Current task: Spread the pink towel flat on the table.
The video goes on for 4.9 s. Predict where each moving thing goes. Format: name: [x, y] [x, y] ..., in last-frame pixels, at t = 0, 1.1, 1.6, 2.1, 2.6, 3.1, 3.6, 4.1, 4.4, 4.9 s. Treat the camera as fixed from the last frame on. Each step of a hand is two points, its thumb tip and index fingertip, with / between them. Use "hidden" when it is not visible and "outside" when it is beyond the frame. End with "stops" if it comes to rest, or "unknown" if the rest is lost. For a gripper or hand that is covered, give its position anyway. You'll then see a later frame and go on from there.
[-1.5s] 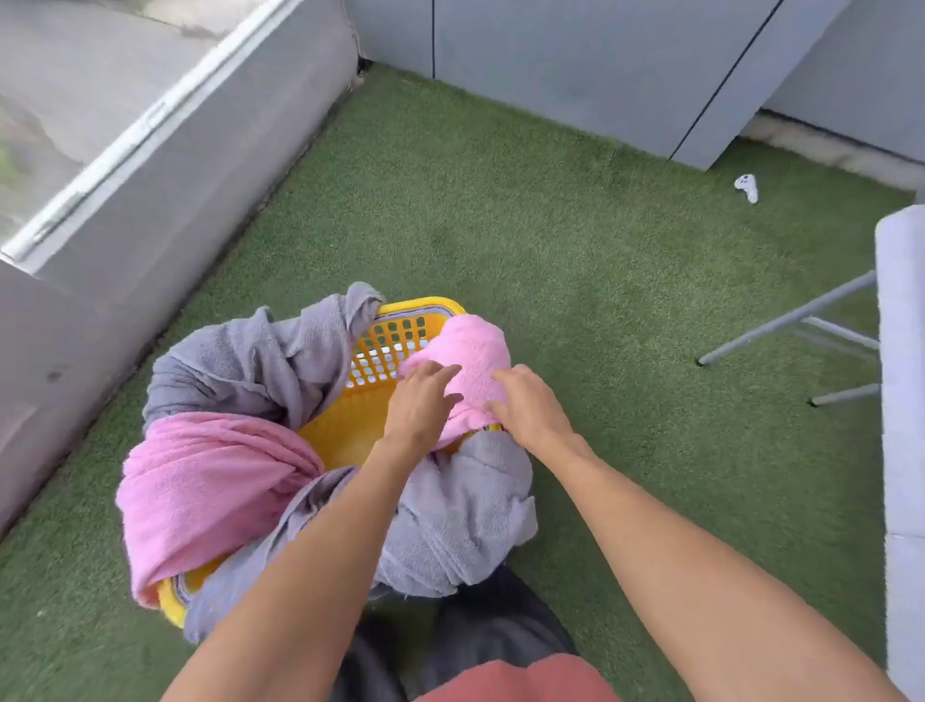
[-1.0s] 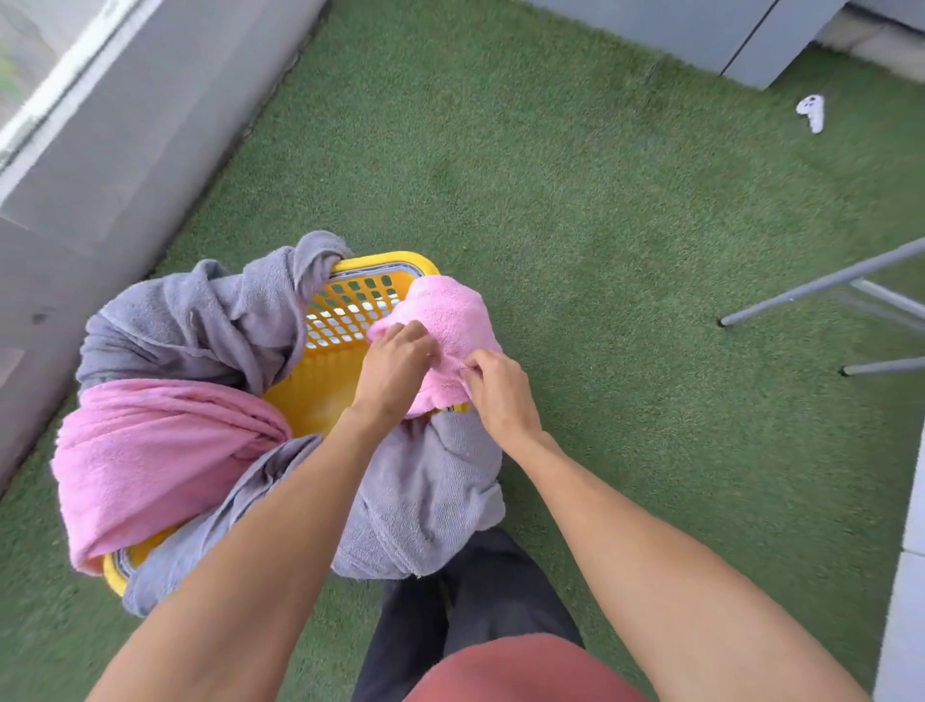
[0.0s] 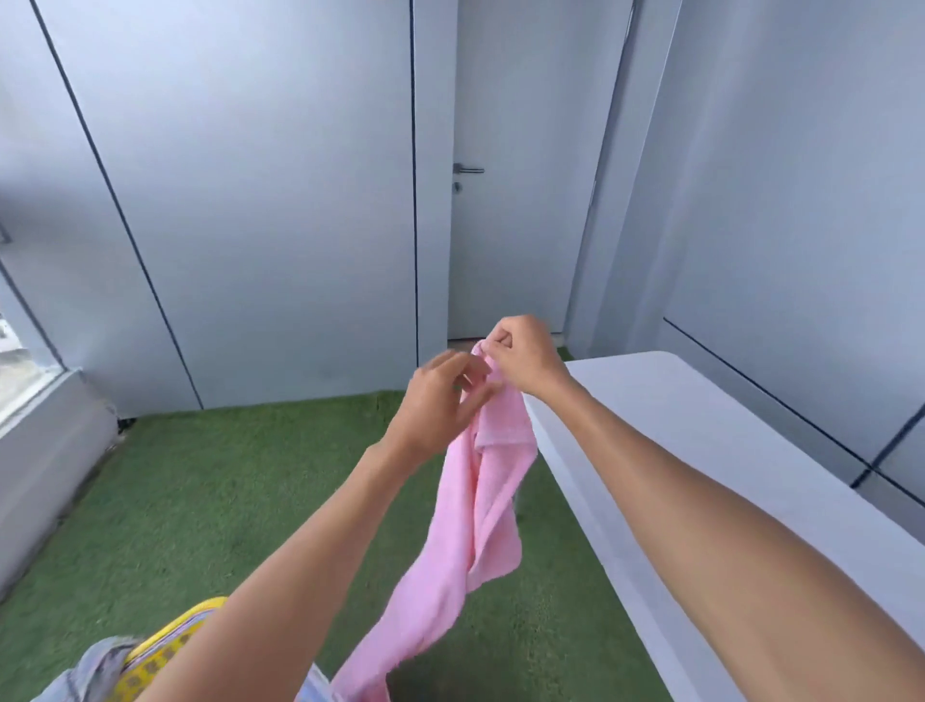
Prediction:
pink towel: [465, 521] [458, 351] [455, 311] [487, 301] [504, 287] [503, 282] [491, 288] [485, 288] [489, 294] [522, 333]
left hand: [496, 395]/[491, 382] [459, 263]/[445, 271] [464, 257]/[463, 257] [490, 251]/[488, 259] [485, 258]/[472, 269] [504, 237]/[498, 242] [478, 244]/[469, 249] [498, 253]/[496, 254] [495, 256]/[492, 256] [522, 303]/[525, 298]
right hand: [492, 340]/[498, 353] [465, 282]/[462, 286] [477, 245]/[469, 245] [504, 255]/[500, 250] [549, 230]/[551, 233] [511, 246]/[505, 235] [510, 244]/[509, 243] [504, 250]/[506, 239] [536, 284]/[538, 282] [610, 301]/[607, 301]

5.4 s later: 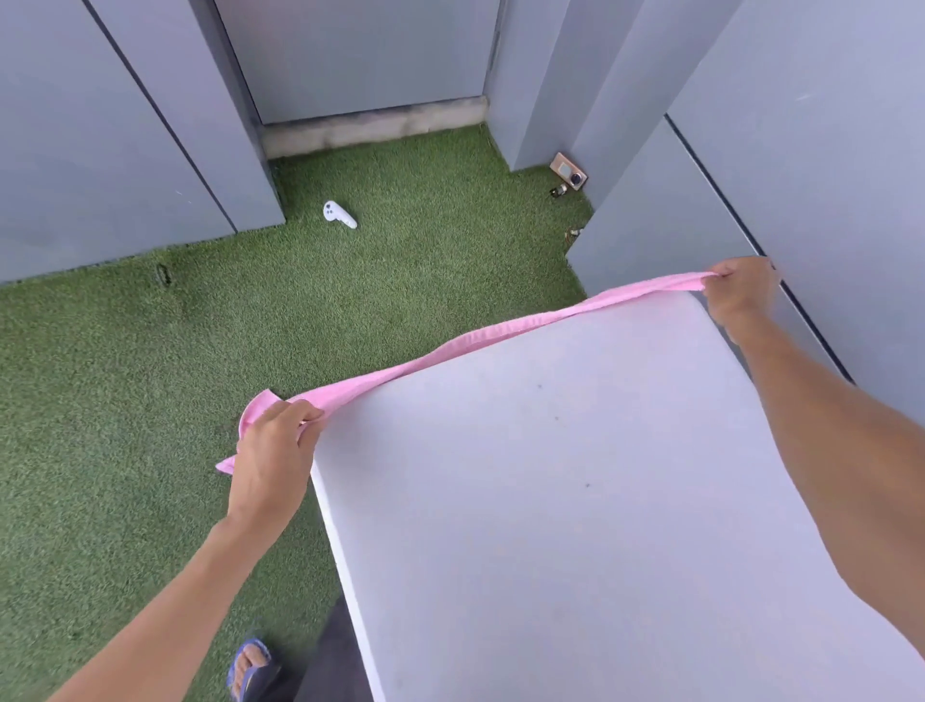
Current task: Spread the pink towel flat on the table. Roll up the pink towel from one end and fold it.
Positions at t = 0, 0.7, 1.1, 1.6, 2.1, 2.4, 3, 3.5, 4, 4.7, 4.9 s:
pink towel: [470, 342] [506, 376] [556, 460] [638, 629] outside outside outside outside outside outside outside
left hand: [318, 424]/[319, 427] [327, 510]/[329, 513] [373, 683]/[374, 699] outside outside outside outside outside outside outside outside
right hand: [717, 287]/[708, 296] [744, 360]/[748, 372] [827, 493]/[821, 501] outside outside outside outside outside outside outside outside

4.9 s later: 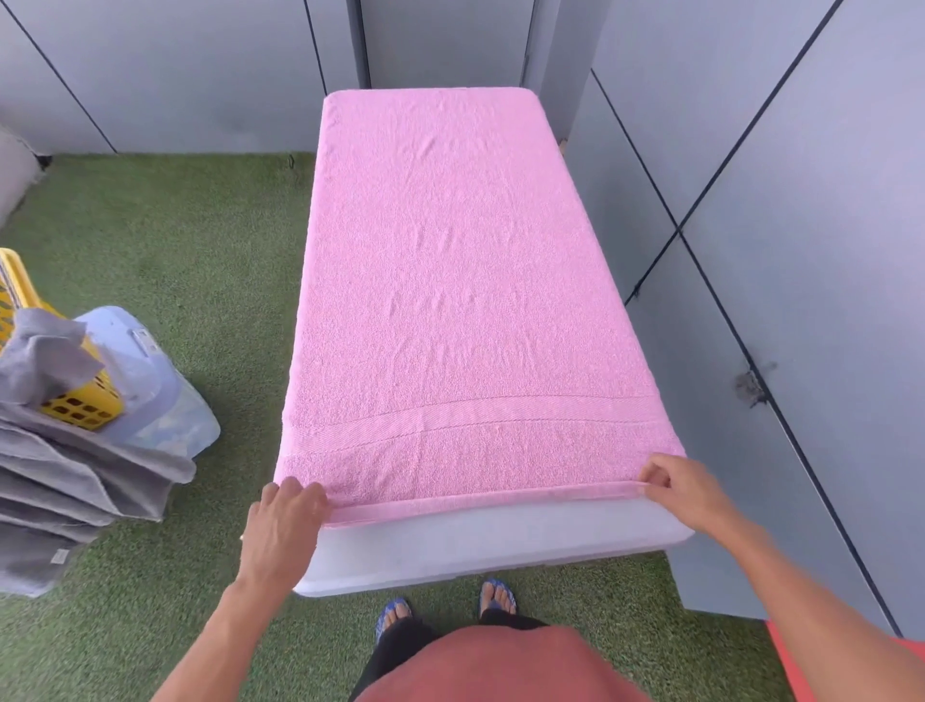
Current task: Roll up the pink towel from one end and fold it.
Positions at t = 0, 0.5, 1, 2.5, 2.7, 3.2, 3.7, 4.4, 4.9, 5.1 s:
left hand: [320, 513]/[319, 510] [306, 553]/[326, 519] [310, 520]/[319, 522] [294, 531]/[310, 503] [298, 510]/[313, 493] [294, 509]/[306, 503] [294, 514]/[308, 498] [295, 525]/[309, 496] [299, 486]/[306, 476] [290, 490]/[302, 483]
right hand: [641, 493]/[644, 489] [656, 495]/[646, 484] [669, 492]/[662, 490] [663, 491]/[653, 472] [672, 475]/[655, 464] [670, 470]/[663, 467] [675, 480]/[660, 466] [662, 486]/[658, 467] [670, 471]/[665, 459] [669, 460]/[660, 456]

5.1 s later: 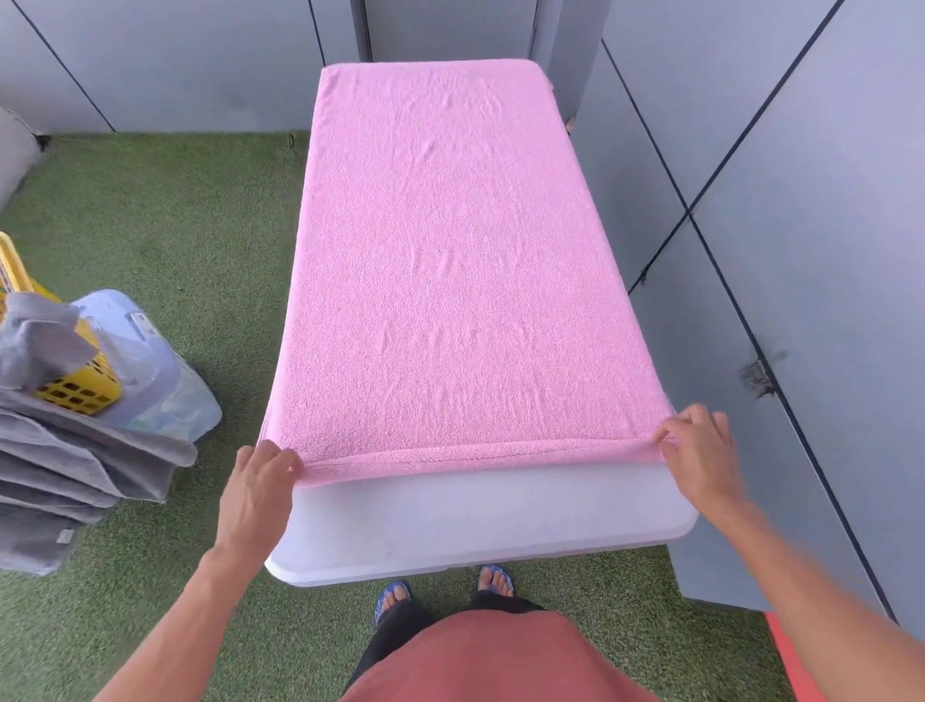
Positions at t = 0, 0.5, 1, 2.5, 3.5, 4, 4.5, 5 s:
left hand: [278, 480]/[291, 474] [275, 487]/[297, 468] [284, 472]/[296, 464] [284, 470]/[307, 455] [288, 464]/[306, 453] [293, 476]/[308, 440] [294, 457]/[302, 441] [303, 471]/[313, 434]
right hand: [668, 455]/[658, 451] [662, 453]/[648, 437] [658, 452]/[652, 447] [646, 453]/[649, 449] [656, 449]/[650, 443] [647, 452]/[636, 423] [643, 450]/[640, 436] [638, 455]/[636, 426]

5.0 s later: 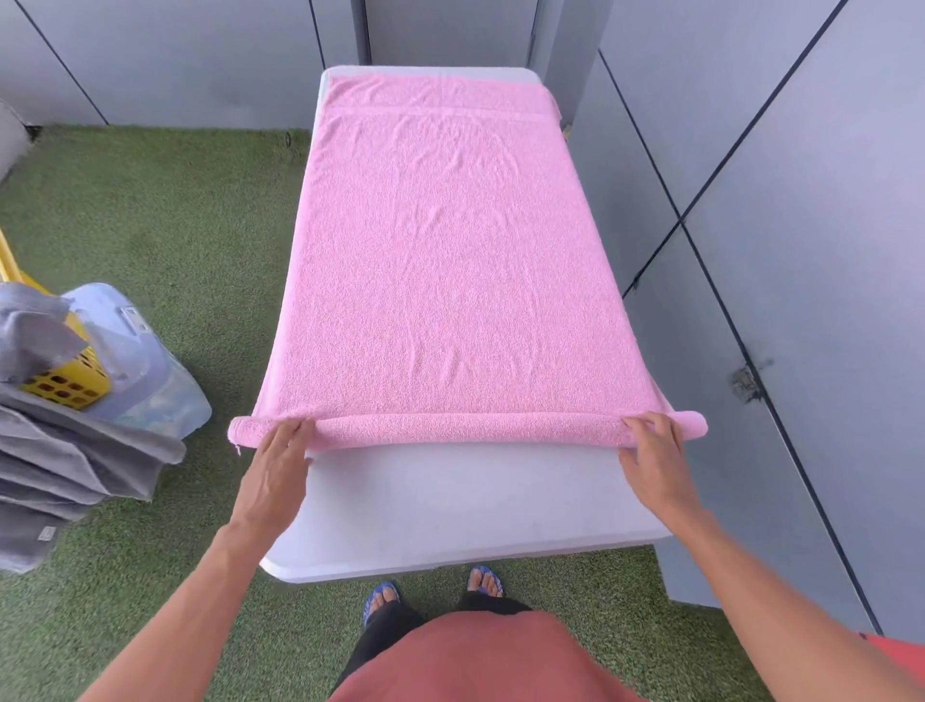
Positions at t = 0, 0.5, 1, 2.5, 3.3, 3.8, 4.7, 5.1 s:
pink towel: [454, 275] [448, 278] [449, 277] [446, 283] [448, 302] [449, 296] [453, 300] [455, 317]
left hand: [297, 466]/[308, 429] [289, 445]/[292, 431] [283, 457]/[302, 435] [281, 423]/[290, 421] [289, 443]/[306, 433] [297, 463]/[303, 427] [292, 464]/[308, 421] [284, 449]/[307, 429]
right hand: [630, 455]/[628, 427] [634, 431]/[636, 417] [629, 453]/[627, 431] [630, 422]/[619, 411] [620, 439]/[616, 415] [615, 454]/[622, 425] [615, 448]/[619, 412] [630, 450]/[617, 426]

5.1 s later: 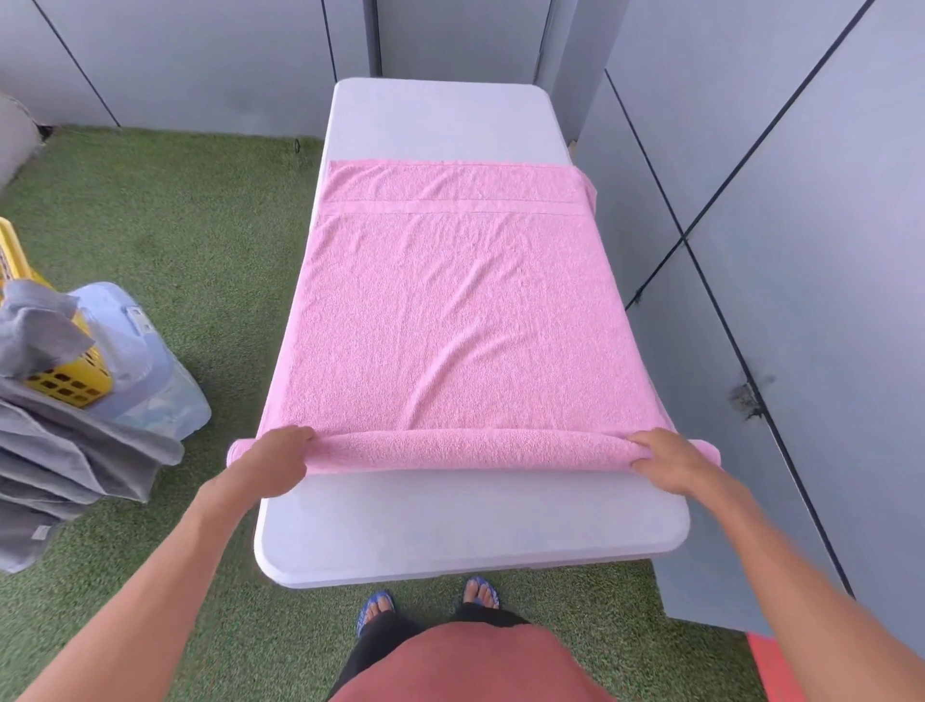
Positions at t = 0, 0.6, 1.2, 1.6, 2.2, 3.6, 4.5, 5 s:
pink towel: [462, 326] [463, 312] [460, 326] [460, 322] [463, 334] [468, 353] stops
left hand: [289, 452]/[312, 433] [293, 456]/[315, 420] [301, 432]/[303, 428] [290, 441]/[310, 420] [307, 449]/[305, 435] [303, 449]/[314, 425] [299, 453]/[322, 433] [314, 464]/[322, 419]
right hand: [633, 463]/[620, 438] [616, 453]/[618, 423] [626, 434]/[621, 420] [615, 453]/[620, 426] [622, 448]/[624, 433] [605, 452]/[611, 433] [611, 453]/[613, 431] [592, 453]/[604, 421]

